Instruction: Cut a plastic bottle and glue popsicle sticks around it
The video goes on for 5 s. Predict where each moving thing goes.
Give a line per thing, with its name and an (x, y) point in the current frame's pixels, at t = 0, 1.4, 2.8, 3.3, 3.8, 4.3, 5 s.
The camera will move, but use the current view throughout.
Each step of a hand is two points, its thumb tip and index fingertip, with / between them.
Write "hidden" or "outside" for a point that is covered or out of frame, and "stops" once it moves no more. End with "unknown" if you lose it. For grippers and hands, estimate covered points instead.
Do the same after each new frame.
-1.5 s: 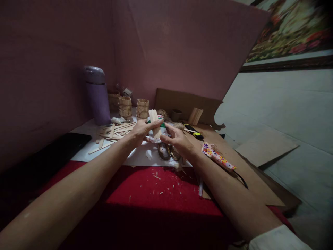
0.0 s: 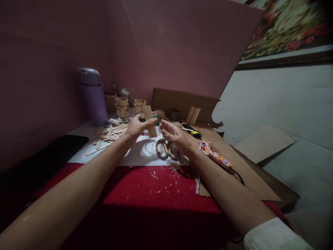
cut plastic bottle with green label and glued sticks: (149, 124) (151, 129) (143, 123) (146, 123) (149, 126) (164, 129) (163, 128)
left hand: (158, 119)/(151, 117) (158, 134)/(149, 120) (152, 124)/(142, 117) (154, 122)/(146, 118) (156, 132)/(150, 121) (166, 128)/(167, 128) (169, 135)/(165, 127)
right hand: (159, 131)/(158, 118) (176, 117)/(177, 121) (178, 130)/(177, 133) (176, 129)/(175, 133) (175, 128)/(174, 132) (173, 117)/(167, 123) (167, 122)/(166, 123)

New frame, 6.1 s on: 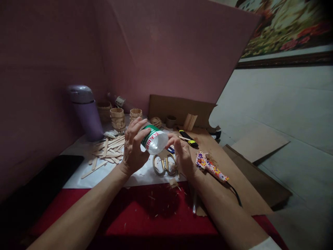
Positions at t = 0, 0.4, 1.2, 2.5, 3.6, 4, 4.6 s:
cut plastic bottle with green label and glued sticks: (153, 139) (155, 139) (155, 138) (147, 141) (145, 143) stops
bunch of wooden popsicle sticks: hidden hidden hidden hidden (117, 140) (123, 134) (122, 130)
left hand: (156, 144)/(152, 132) (150, 143)/(158, 136) (150, 140)/(152, 128) (147, 147)/(142, 129) (120, 141)/(121, 143) (117, 138)/(118, 137) (115, 135)/(118, 133)
right hand: (177, 139)/(166, 150) (159, 146)/(160, 154) (165, 141)/(163, 153) (166, 138)/(162, 149) (184, 127)/(176, 139) (158, 156)/(163, 153) (163, 149)/(167, 144)

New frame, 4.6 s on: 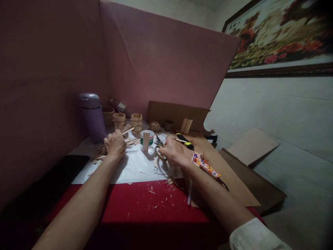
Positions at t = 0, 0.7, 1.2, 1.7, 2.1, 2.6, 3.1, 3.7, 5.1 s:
cut plastic bottle with green label and glued sticks: (147, 140) (147, 140) (147, 140) (151, 146) (144, 135) (143, 139) (155, 139) (149, 137) (149, 139)
gold-handled scissors: (163, 151) (152, 143) (142, 136) stops
floral-patterned hot glue gun: (204, 166) (204, 166) (204, 166) (204, 166) (204, 166) (204, 166) (204, 166) (204, 166) (209, 155)
bunch of wooden popsicle sticks: (124, 133) (124, 123) (142, 141) (164, 161) stops
left hand: (118, 137)/(120, 136) (125, 128)/(127, 128) unknown

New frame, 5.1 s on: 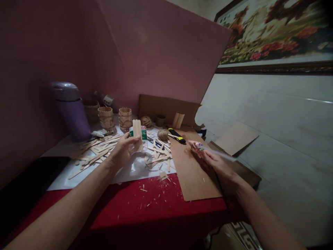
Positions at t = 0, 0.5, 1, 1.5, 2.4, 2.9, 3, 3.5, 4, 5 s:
cut plastic bottle with green label and glued sticks: (138, 136) (147, 141) (149, 143) (148, 142) (148, 142) (149, 142) (149, 142) (149, 142) (149, 142) (151, 144)
floral-patterned hot glue gun: (201, 150) (195, 151) (168, 157) (167, 157) (166, 157) (166, 157) (166, 157) (166, 157) (166, 156) (169, 154)
left hand: (142, 138)/(140, 132) (144, 136)/(150, 137) (147, 138)/(153, 138) (147, 136)/(153, 136) (148, 136)/(154, 138) (149, 137)/(154, 138) (149, 137)/(154, 138) (149, 137)/(154, 138) (148, 137)/(154, 136) (150, 138)/(154, 142)
right hand: (200, 152)/(196, 153) (190, 164)/(192, 169) (166, 167)/(176, 178) (165, 169)/(175, 179) (164, 167)/(176, 180) (166, 166)/(177, 178) (165, 166)/(177, 178) (163, 166)/(174, 179) (164, 166)/(174, 179) (167, 163)/(178, 179)

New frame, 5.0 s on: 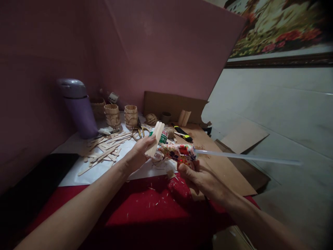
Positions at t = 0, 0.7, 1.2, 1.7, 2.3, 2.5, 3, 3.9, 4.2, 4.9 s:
floral-patterned hot glue gun: (179, 153) (180, 152) (181, 151) (183, 150) (186, 148) (186, 149) (181, 151) stops
right hand: (178, 162)/(189, 179) (178, 161)/(189, 178) (179, 160)/(191, 176) (179, 160)/(190, 174) (182, 156)/(191, 173) (182, 156)/(189, 171) (180, 161)/(190, 176) (179, 159)/(192, 176) (179, 158)/(190, 174) (180, 160)/(192, 178)

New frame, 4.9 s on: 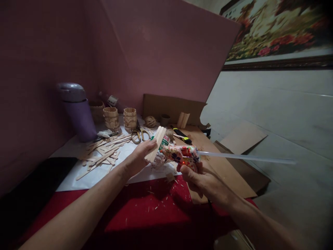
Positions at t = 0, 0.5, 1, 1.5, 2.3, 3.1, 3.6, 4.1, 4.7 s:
cut plastic bottle with green label and glued sticks: (159, 147) (159, 148) (160, 148) (161, 149) (162, 150) (162, 151) (163, 150) (162, 150) (146, 135)
floral-patterned hot glue gun: (181, 154) (181, 153) (183, 152) (186, 152) (188, 150) (191, 146) (192, 147) (194, 145) (202, 151)
left hand: (157, 141)/(164, 143) (158, 141)/(163, 144) (161, 142)/(166, 146) (160, 144)/(165, 146) (160, 144)/(165, 147) (160, 146)/(165, 147) (161, 145)/(167, 148) (160, 145)/(167, 148) (144, 130)/(150, 131)
right hand: (179, 163)/(191, 181) (179, 162)/(189, 178) (180, 161)/(191, 177) (182, 160)/(187, 174) (184, 158)/(188, 169) (188, 153)/(193, 168) (189, 153)/(191, 168) (191, 154)/(194, 171) (202, 152)/(201, 154)

